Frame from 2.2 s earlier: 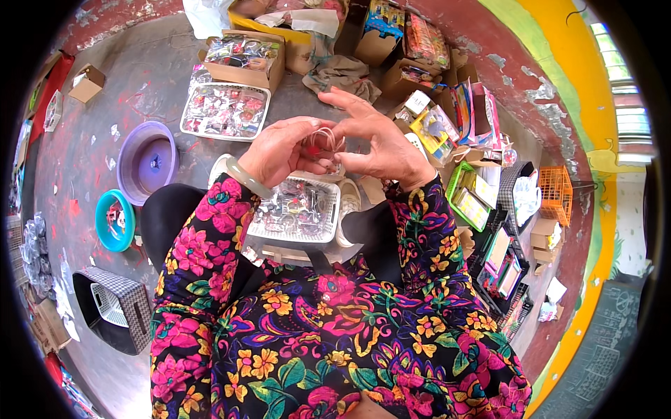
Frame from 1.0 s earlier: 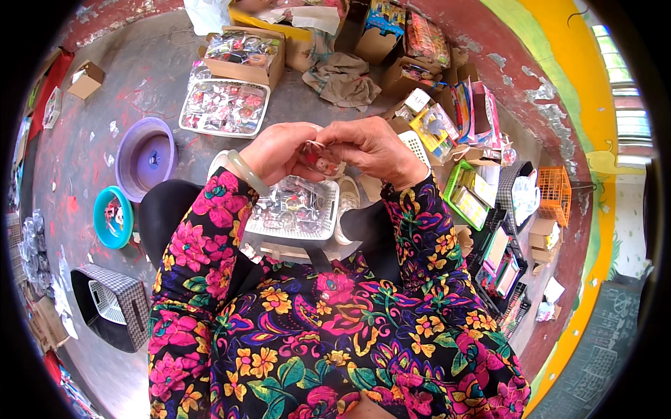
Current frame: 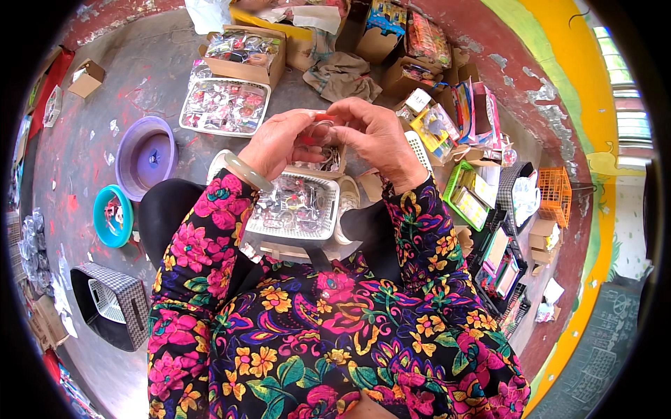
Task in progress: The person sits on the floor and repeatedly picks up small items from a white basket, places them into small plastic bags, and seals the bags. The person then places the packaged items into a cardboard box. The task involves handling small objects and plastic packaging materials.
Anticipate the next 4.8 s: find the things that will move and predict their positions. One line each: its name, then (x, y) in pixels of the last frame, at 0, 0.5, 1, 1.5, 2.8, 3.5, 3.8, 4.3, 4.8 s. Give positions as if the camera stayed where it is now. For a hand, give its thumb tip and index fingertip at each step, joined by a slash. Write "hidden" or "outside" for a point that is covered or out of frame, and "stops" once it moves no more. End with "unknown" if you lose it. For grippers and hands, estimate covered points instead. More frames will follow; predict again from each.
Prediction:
pink hair tie with red bead: (322, 133) (313, 137) (316, 140) (318, 143) (337, 123) (328, 127) (331, 126) (328, 121) (327, 115)
small clear plastic bag: (319, 136) (314, 139) (314, 148) (320, 142) (337, 117) (330, 124) (331, 121) (329, 117) (327, 115)
left hand: (309, 113)/(326, 118) (308, 111)/(328, 113) (311, 112)/(332, 115) (305, 102)/(328, 103) (301, 98)/(311, 104) (318, 113)/(328, 113) (322, 108)/(330, 108) (311, 105)/(320, 102) (304, 100)/(317, 97)
right hand: (336, 130)/(330, 121) (331, 130)/(324, 123) (324, 144)/(313, 138) (332, 140)/(319, 128) (349, 105)/(343, 115) (347, 104)/(340, 102) (348, 100)/(338, 100) (348, 103)/(341, 101) (354, 98)/(348, 99)

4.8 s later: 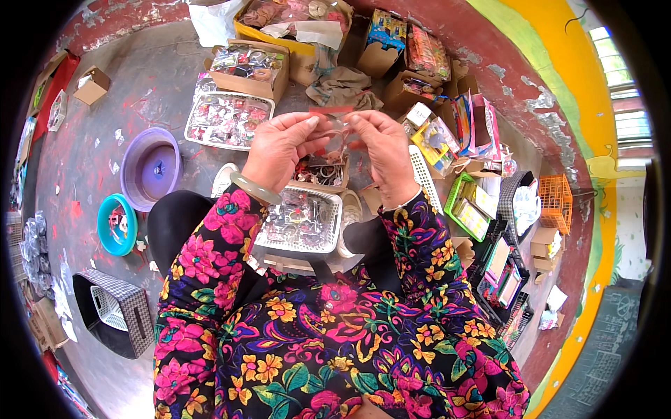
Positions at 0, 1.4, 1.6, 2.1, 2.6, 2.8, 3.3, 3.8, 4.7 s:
pink hair tie with red bead: (330, 132) (324, 153) (329, 153) (325, 152) (329, 152) (313, 144) hidden hidden hidden
small clear plastic bag: (330, 132) (327, 149) (331, 149) (327, 150) (329, 150) (313, 144) (293, 153) (289, 159) (287, 159)
red adhesive backing strip: (330, 110) (348, 126) (353, 122) (366, 117) (460, 265) hidden hidden hidden hidden
left hand: (308, 118)/(321, 115) (321, 133)/(328, 132) (318, 129)/(326, 130) (311, 124)/(321, 126) (308, 123)/(318, 123) (297, 120)/(305, 119) (285, 127)/(292, 127) (284, 126)/(290, 127) (277, 126)/(284, 126)
right hand: (356, 116)/(350, 116) (357, 120)/(354, 119) (365, 117)/(362, 116) (394, 116)/(390, 111) (464, 266)/(462, 263) (433, 301)/(432, 302) (411, 312)/(411, 306) (389, 328)/(387, 328) (404, 302)/(406, 294)

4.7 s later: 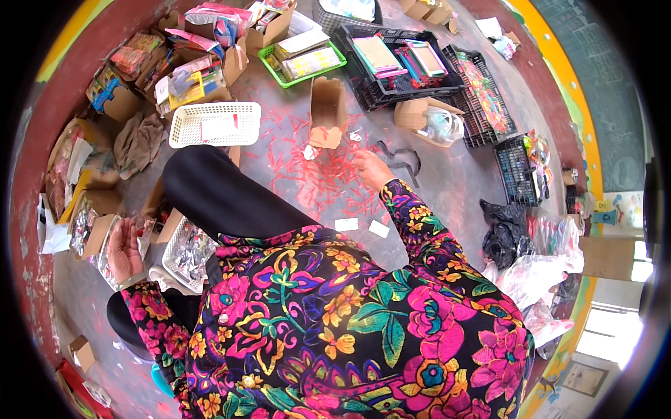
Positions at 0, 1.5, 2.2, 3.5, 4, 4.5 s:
pink hair tie with red bead: hidden (130, 235) (105, 238) (122, 242) (122, 244) (121, 238)
small clear plastic bag: (145, 228) (130, 235) (103, 239) (121, 242) (121, 245) (119, 238)
left hand: (116, 229)/(120, 221) (107, 246)/(108, 235) (89, 255)/(88, 240) (104, 250)/(106, 237) (100, 256)/(105, 239) (104, 248)/(106, 238)
right hand: (358, 173)/(352, 165) (218, 139)/(189, 132) (93, 228)/(95, 229) (106, 225)/(103, 226) (110, 223)/(106, 233) (111, 219)/(105, 230)

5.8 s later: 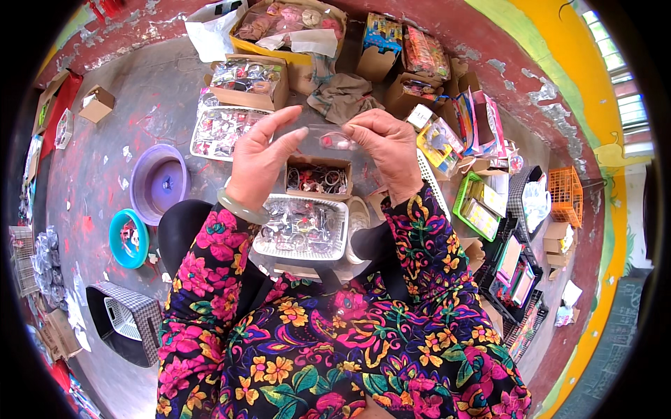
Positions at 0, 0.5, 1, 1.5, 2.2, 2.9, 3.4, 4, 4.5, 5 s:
pink hair tie with red bead: (334, 140) (336, 145) (338, 151) (329, 165) (315, 140) hidden hidden hidden hidden hidden
small clear plastic bag: (329, 138) (323, 157) (332, 150) (327, 164) (311, 138) hidden hidden hidden hidden hidden
stack of clear bags with red edges: hidden hidden hidden hidden (420, 195) (420, 195) (420, 195) (420, 195) (419, 196) (410, 122)
left hand: (300, 132)/(300, 111) (313, 154)/(314, 148) (295, 148)/(298, 144) (312, 147)/(323, 146) (276, 120)/(287, 118) (291, 120)/(303, 120) (282, 124)/(295, 125) (280, 129)/(290, 134) (295, 135)/(304, 143) (314, 133)/(324, 136)
right hand: (350, 131)/(346, 129) (332, 156)/(329, 149) (354, 146)/(352, 139) (347, 134)/(341, 134) (327, 155)/(326, 154) (350, 230)/(357, 229) (336, 177)/(335, 177) (430, 207)/(432, 203) (421, 204)/(425, 201) (408, 132)/(410, 130)

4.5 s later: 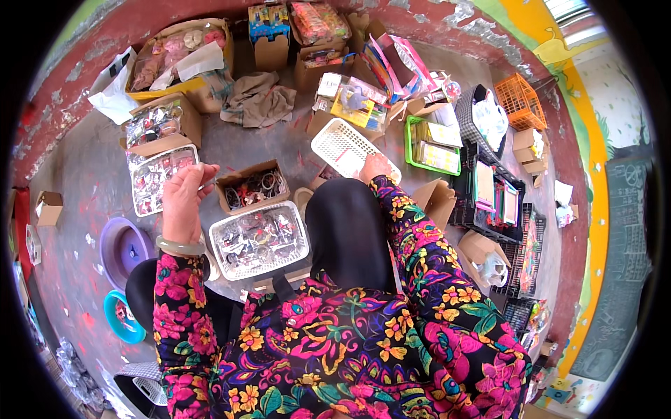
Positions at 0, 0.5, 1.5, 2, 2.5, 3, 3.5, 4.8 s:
stack of clear bags with red edges: (353, 162) (277, 105) (188, 180) (177, 184) (189, 182) (190, 187) (196, 191) (304, 107)
left hand: (196, 166)/(208, 169) (209, 156)/(222, 153) (218, 163)/(226, 155) (209, 162)/(217, 154) (224, 166)/(226, 154) (229, 173)/(232, 157) (238, 185)/(239, 166) (192, 153)/(213, 147)
right hand: (366, 167)/(370, 162) (304, 108)/(307, 105) (219, 140)/(229, 145) (214, 160)/(212, 153) (221, 146)/(221, 147) (221, 150)/(218, 151) (225, 141)/(224, 142) (336, 113)/(341, 116)

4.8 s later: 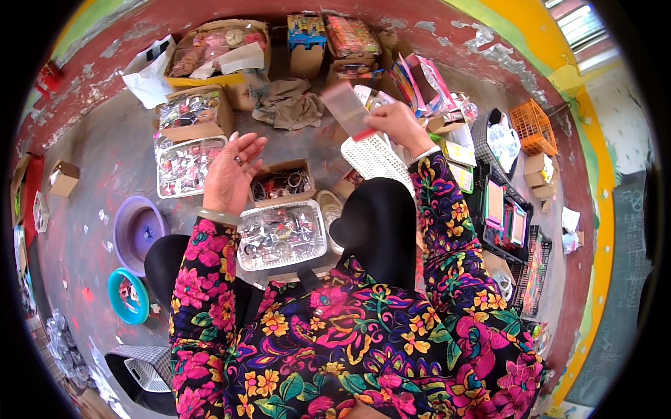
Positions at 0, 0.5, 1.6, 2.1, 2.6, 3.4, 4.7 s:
stack of clear bags with red edges: (349, 110) (385, 171) hidden hidden hidden hidden hidden
clear plastic bag with red strip: (243, 157) (262, 166) (269, 147) (268, 154) (265, 153) (262, 156) (257, 148)
left hand: (233, 138)/(253, 136) (252, 147)/(268, 151) (258, 154)/(266, 151) (258, 156)/(264, 154) (247, 148)/(257, 146) (253, 152)/(260, 147) (255, 152)/(264, 139)
right hand: (370, 121)/(373, 124) (396, 169)/(402, 168) (288, 122)/(287, 100) (280, 147)/(279, 142) (278, 136)/(276, 141) (275, 131)/(271, 138) (267, 155)/(264, 139)

